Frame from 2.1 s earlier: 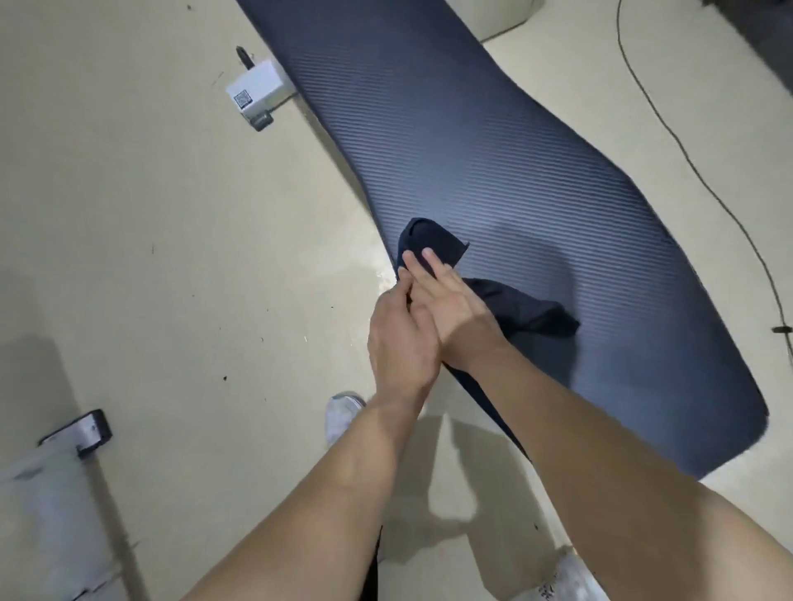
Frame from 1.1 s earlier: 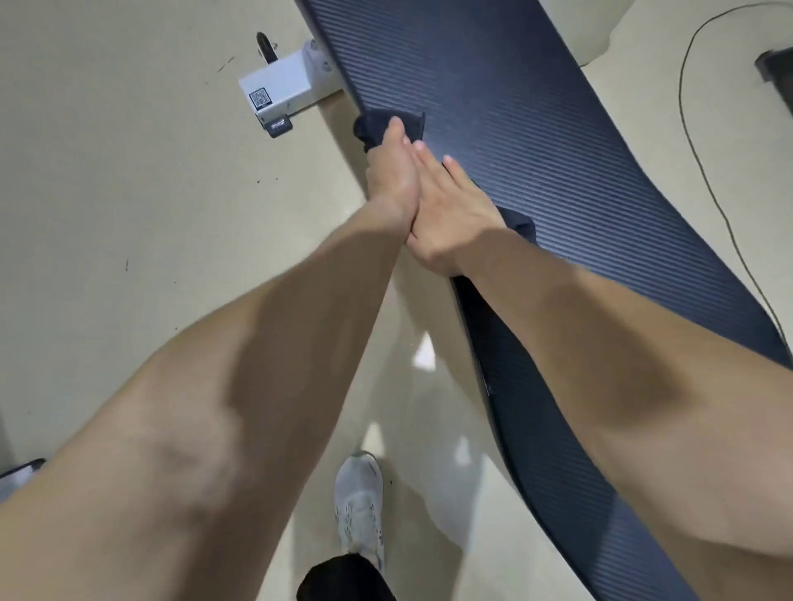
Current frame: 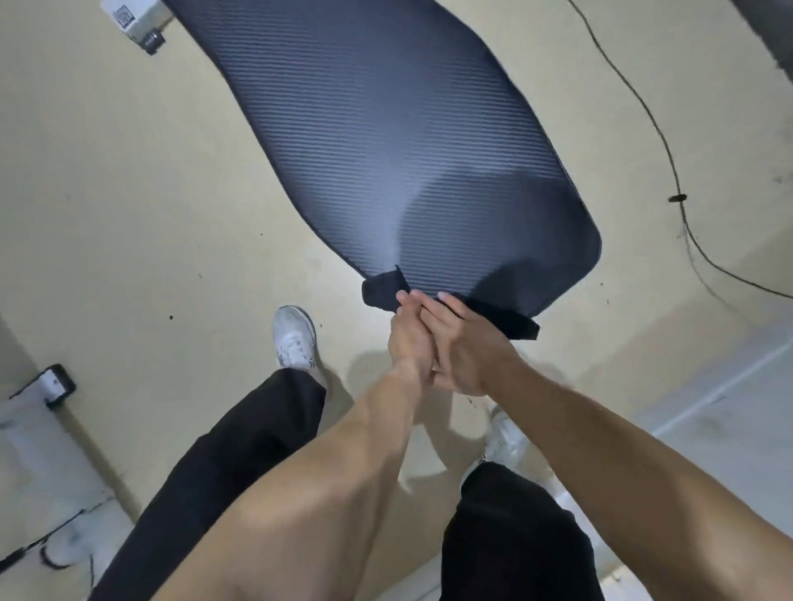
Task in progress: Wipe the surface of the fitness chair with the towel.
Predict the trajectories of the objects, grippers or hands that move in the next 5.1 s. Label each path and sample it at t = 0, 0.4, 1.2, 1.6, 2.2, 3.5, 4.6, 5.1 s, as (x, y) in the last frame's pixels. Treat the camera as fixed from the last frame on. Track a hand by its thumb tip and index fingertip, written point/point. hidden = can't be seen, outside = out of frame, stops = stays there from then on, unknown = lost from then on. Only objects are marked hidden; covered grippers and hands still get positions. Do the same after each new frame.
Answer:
dark navy towel: (440, 305) (490, 339) (507, 335) (520, 329) (582, 277) (406, 324) (271, 160) (380, 290)
left hand: (416, 291)/(440, 304) (527, 328)/(531, 352) (568, 319)/(554, 302) (610, 268)/(603, 268) (626, 263)/(600, 278) (385, 304)/(408, 323) (259, 166)/(269, 171) (380, 298)/(386, 295)
right hand: (418, 367)/(410, 305) (501, 370)/(485, 348) (501, 353)/(516, 338) (524, 330)/(521, 314) (587, 288)/(595, 258) (377, 323)/(377, 289) (345, 234)/(354, 189) (443, 338)/(436, 317)

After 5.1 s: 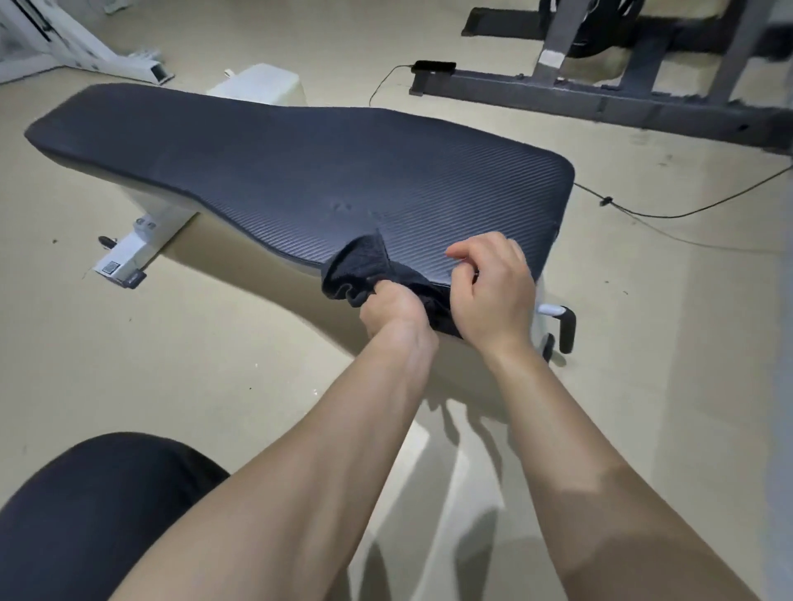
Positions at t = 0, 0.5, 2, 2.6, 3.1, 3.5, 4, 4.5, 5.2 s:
dark navy towel: (382, 278) (460, 282) (559, 205) (538, 175) (453, 138) (380, 125) (318, 121) (244, 122) (149, 109)
left hand: (385, 287)/(391, 285) (492, 299)/(503, 306) (518, 174)/(511, 144) (522, 175)/(509, 154) (424, 132)/(407, 132) (344, 111)/(328, 116) (270, 109)/(243, 120) (202, 98)/(189, 108) (150, 102)/(131, 112)
right hand: (471, 264)/(451, 254) (522, 272)/(482, 301) (593, 159)/(572, 188) (525, 132)/(525, 166) (440, 107)/(445, 134) (363, 97)/(370, 121) (287, 95)/(289, 120) (220, 92)/(227, 118) (122, 78)/(138, 95)

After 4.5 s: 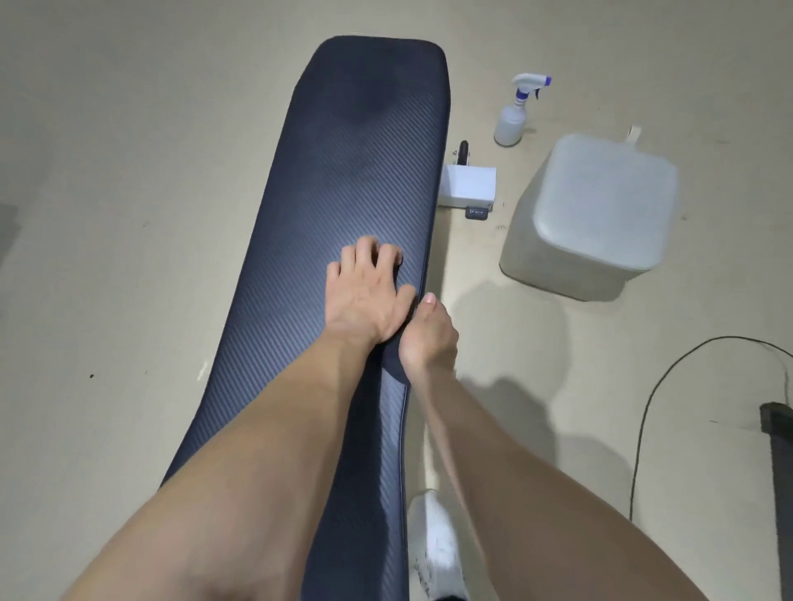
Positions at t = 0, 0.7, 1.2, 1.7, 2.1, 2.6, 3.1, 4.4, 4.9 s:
dark navy towel: (401, 353) (429, 155) (354, 148) (231, 433) outside outside (340, 212) (267, 401) outside
left hand: (405, 285)/(391, 266) (400, 187)/(380, 169) (342, 197)/(329, 190) (191, 508)/(196, 502) outside outside (310, 249)/(299, 244) (223, 469)/(237, 468) outside
right hand: (436, 297)/(417, 307) (449, 97)/(456, 115) (323, 175)/(304, 133) (212, 500)/(157, 463) outside outside (329, 263)/(286, 239) (259, 463)/(203, 436) outside

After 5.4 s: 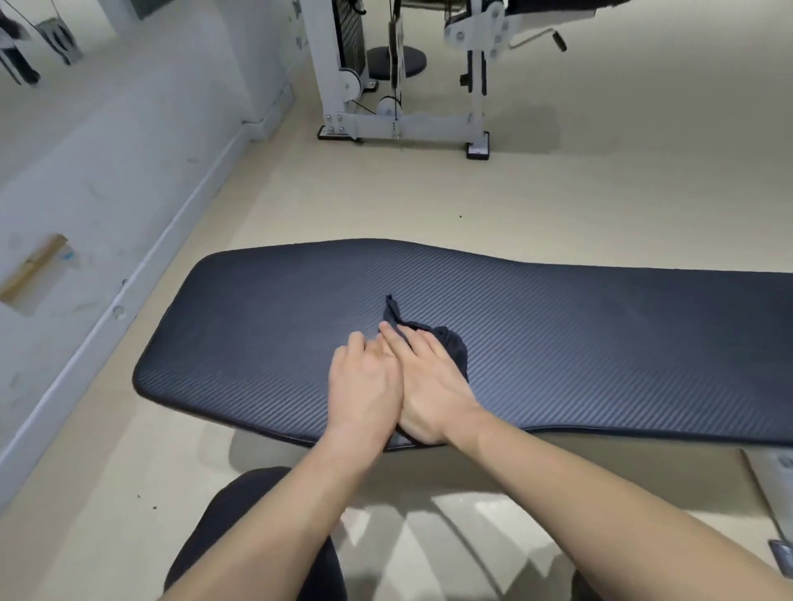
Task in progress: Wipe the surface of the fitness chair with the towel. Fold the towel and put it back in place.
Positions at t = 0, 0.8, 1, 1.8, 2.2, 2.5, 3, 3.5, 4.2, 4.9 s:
dark navy towel: (425, 356) (586, 392) (587, 385) (604, 356) (596, 344) (556, 371) (546, 382) (540, 399) (536, 411) (542, 359)
left hand: (382, 369)/(380, 368) (547, 350)/(549, 345) (545, 337)/(572, 324) (592, 310)/(587, 283) (515, 318)/(498, 313) (520, 284)/(480, 283) (466, 318)/(455, 312) (438, 414)/(436, 407) (491, 381)/(473, 367) (487, 309)/(483, 304)
right hand: (385, 388)/(383, 335) (597, 357)/(602, 342) (653, 352)/(641, 331) (626, 309)/(669, 312) (687, 277)/(677, 263) (646, 283)/(656, 277) (621, 345)/(657, 340) (621, 471)/(650, 466) (619, 402)/(625, 390) (620, 334)/(622, 326)

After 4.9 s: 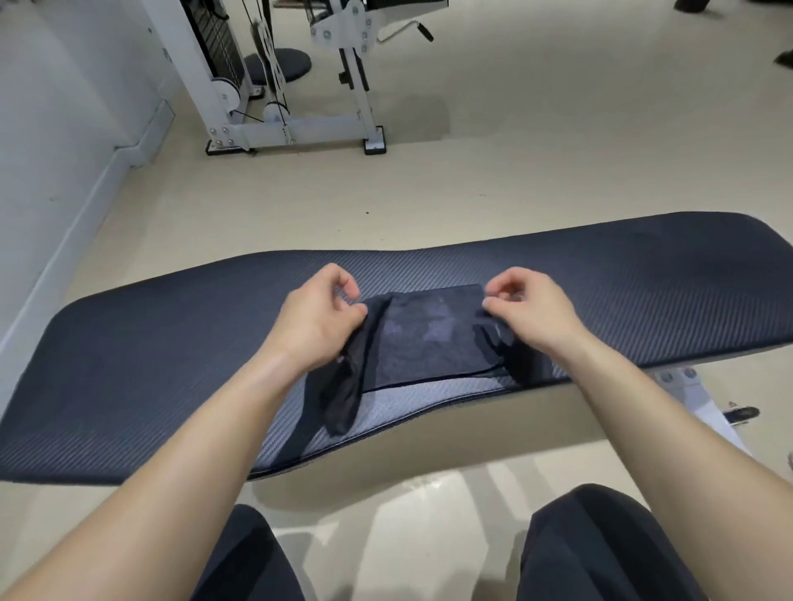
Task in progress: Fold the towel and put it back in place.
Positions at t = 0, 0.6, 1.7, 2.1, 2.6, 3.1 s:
dark navy towel: (421, 341) (446, 345) (519, 322) (672, 369) outside outside
left hand: (359, 305)/(352, 301) (463, 306)/(450, 300) (476, 300)/(455, 287) (652, 305)/(642, 288) outside outside
right hand: (488, 302)/(489, 295) (465, 294)/(466, 290) (565, 278)/(561, 283) (780, 314)/(757, 335) outside outside

